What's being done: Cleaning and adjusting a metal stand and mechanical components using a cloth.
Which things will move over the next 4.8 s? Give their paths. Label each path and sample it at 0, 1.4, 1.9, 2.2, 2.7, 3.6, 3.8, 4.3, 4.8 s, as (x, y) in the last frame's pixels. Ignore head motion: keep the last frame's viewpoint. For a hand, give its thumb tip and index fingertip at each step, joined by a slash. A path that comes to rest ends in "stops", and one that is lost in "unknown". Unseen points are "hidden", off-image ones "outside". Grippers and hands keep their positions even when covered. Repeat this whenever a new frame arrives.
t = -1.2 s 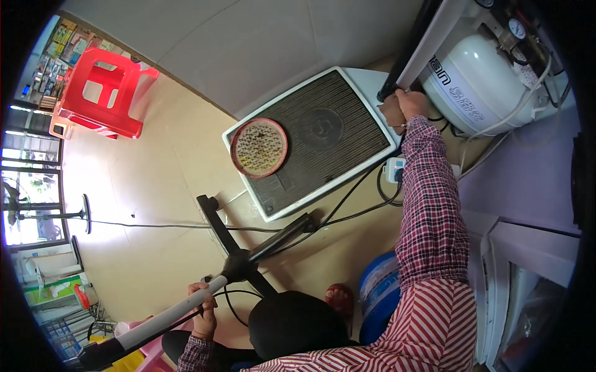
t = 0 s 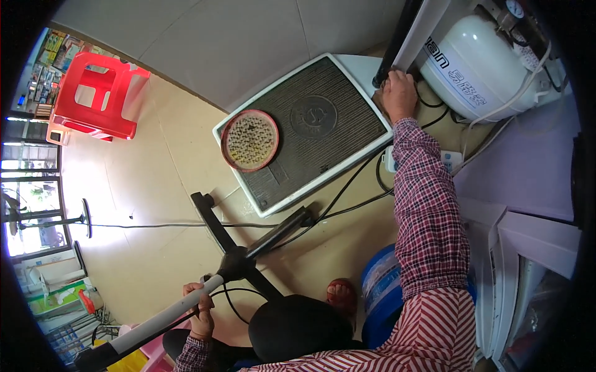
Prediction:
brown cleaning cloth: (379, 99) (399, 110) (385, 106) (385, 113) (394, 135) (391, 140) (393, 139) (397, 130) (389, 114)
right hand: (389, 84)/(390, 75) (416, 98)/(417, 92) (393, 99)/(394, 86) (389, 100)/(387, 88) (384, 114)/(379, 103) (387, 103)/(387, 86) (392, 104)/(394, 92) (392, 106)/(389, 95) (390, 90)/(390, 78)

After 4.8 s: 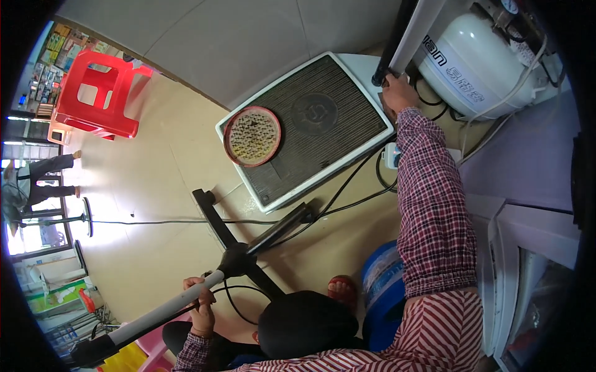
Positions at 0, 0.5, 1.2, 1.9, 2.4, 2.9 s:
brown cleaning cloth: (387, 110) (381, 87) (382, 88) (398, 106) (391, 90) (378, 90)
grey metal pole stand with black wheeled base: (214, 278) (213, 279) (212, 279) (212, 277) (202, 264) (200, 261)
left hand: (203, 287)/(201, 283) (202, 287)/(201, 282) (203, 289)/(201, 284) (202, 286)/(199, 282) (190, 272)/(186, 265) (187, 269)/(181, 261)
right hand: (388, 86)/(388, 74) (385, 88)/(389, 75) (385, 92)/(386, 73) (399, 84)/(405, 76) (395, 94)/(395, 87) (386, 94)/(384, 84)

